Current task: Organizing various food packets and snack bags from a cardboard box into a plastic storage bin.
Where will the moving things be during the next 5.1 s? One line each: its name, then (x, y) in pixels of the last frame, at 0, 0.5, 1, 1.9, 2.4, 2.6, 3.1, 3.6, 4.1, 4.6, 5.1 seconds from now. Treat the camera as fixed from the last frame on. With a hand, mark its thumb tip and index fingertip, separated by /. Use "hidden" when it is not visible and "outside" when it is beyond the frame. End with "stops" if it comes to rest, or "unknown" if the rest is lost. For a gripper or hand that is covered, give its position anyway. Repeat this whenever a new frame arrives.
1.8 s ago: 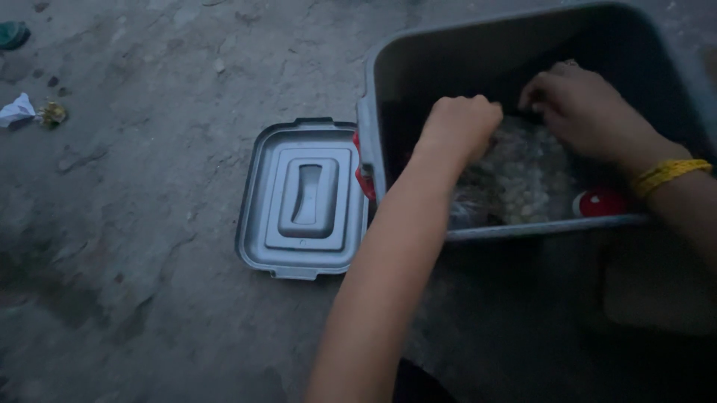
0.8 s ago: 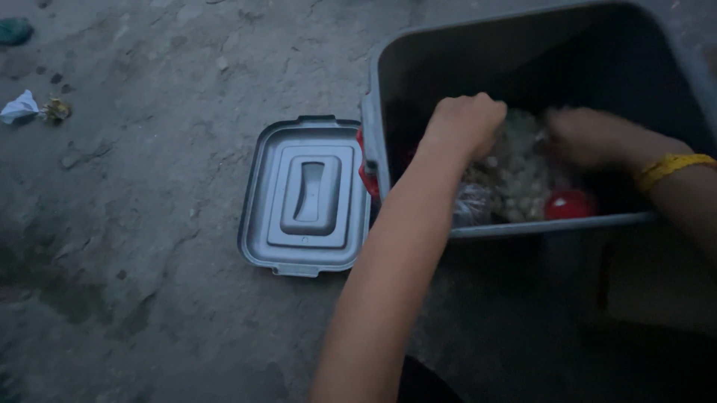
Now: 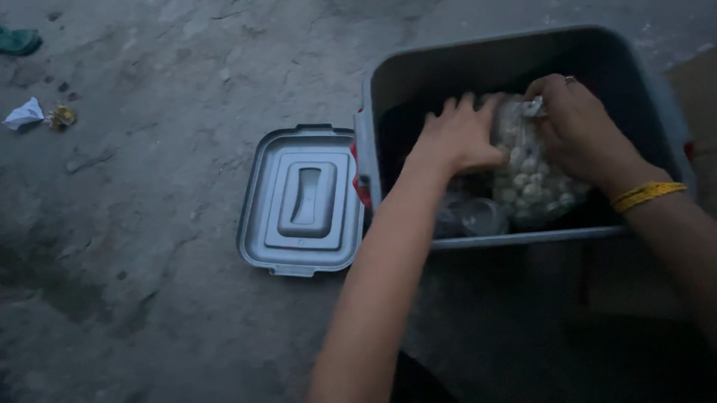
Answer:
clear bag of white puffed snacks: (533, 166) (518, 163) (507, 147) (529, 156) stops
small clear jar with red lid: (481, 218) (481, 218) (495, 196) outside hidden outside outside hidden hidden hidden hidden
left hand: (498, 156)/(499, 90) (479, 180)/(479, 123) (455, 153)/(463, 120) (571, 145)/(584, 78) outside outside (701, 164)/outside (690, 209)/(673, 201) (709, 208)/(685, 203) (707, 198)/(686, 197) outside/(698, 195)
right hand: (538, 114)/(534, 91) (513, 142)/(519, 108) (495, 208)/(491, 182) (568, 131)/(579, 79) outside outside (700, 194)/outside (689, 246)/(669, 222) (663, 257)/(645, 242) (697, 274)/(681, 261) (658, 257)/(642, 243)

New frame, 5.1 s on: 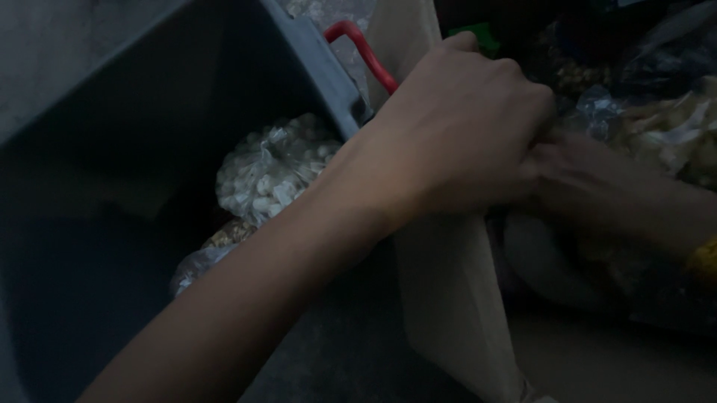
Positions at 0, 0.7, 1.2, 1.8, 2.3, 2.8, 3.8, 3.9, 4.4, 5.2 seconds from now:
clear bag of white puffed snacks: (274, 170) (274, 170) (274, 170) (274, 170) (337, 188) (319, 204) (312, 215) (306, 201) (329, 184) (314, 184)
left hand: (546, 147)/(512, 138) (517, 129)/(509, 124) (508, 82)/(557, 9) (250, 156)/(239, 118) (307, 177)/(293, 146) (292, 161)/(296, 149) (300, 176)/(314, 151) (314, 188)/(327, 155) (305, 198)/(310, 182) (313, 200)/(257, 87)
right hand: (553, 188)/(533, 178) (577, 87)/(575, 73) (568, 12)/outside (304, 95)/(295, 83) (361, 126)/(352, 115) (334, 124)/(324, 112) (318, 112)/(320, 102) (336, 94)/(336, 84) (373, 160)/(366, 87) (344, 110)/(327, 90)

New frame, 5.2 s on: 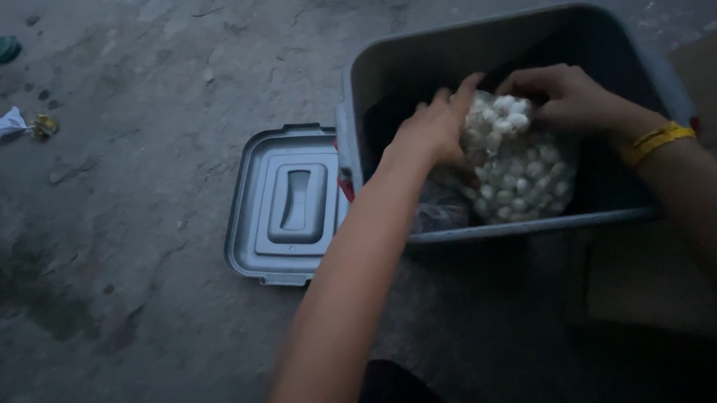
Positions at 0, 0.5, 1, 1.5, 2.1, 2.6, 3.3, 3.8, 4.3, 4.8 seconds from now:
clear bag of white puffed snacks: (515, 159) (509, 157) (537, 103) outside outside outside outside outside outside outside
left hand: (471, 177)/(472, 69) (445, 134)/(462, 97) (468, 123)/(407, 55) outside outside outside outside outside outside outside
right hand: (518, 115)/(504, 94) (507, 156)/(516, 99) (568, 76)/(573, 47) outside outside outside outside outside outside outside

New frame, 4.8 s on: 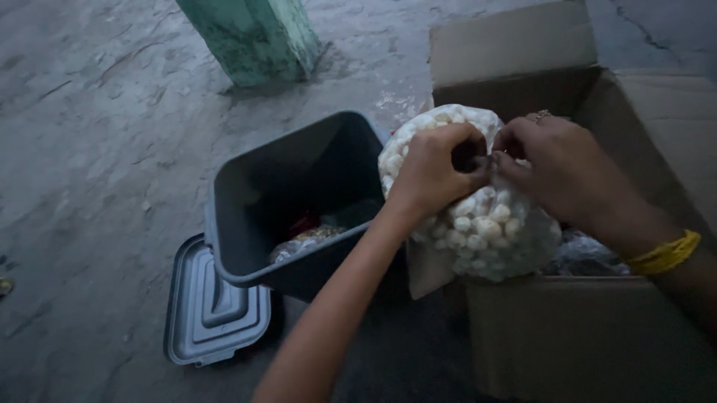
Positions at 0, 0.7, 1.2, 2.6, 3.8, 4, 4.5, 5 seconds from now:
clear bag of white puffed snacks: (473, 193) (471, 203) (470, 200) (463, 205) (457, 203) (457, 204) (459, 207) (467, 208)
left hand: (486, 172)/(480, 143) (490, 178)/(485, 161) (502, 173)/(493, 161) (496, 179)/(494, 163) (484, 171)/(499, 159) (483, 166)/(492, 158) (491, 176)/(491, 164) (502, 168)/(503, 162)
right hand: (496, 160)/(504, 148) (504, 163)/(506, 160) (510, 165)/(509, 162) (505, 176)/(508, 165) (495, 184)/(503, 166) (497, 187)/(504, 165) (498, 178)/(502, 167) (502, 175)/(511, 165)

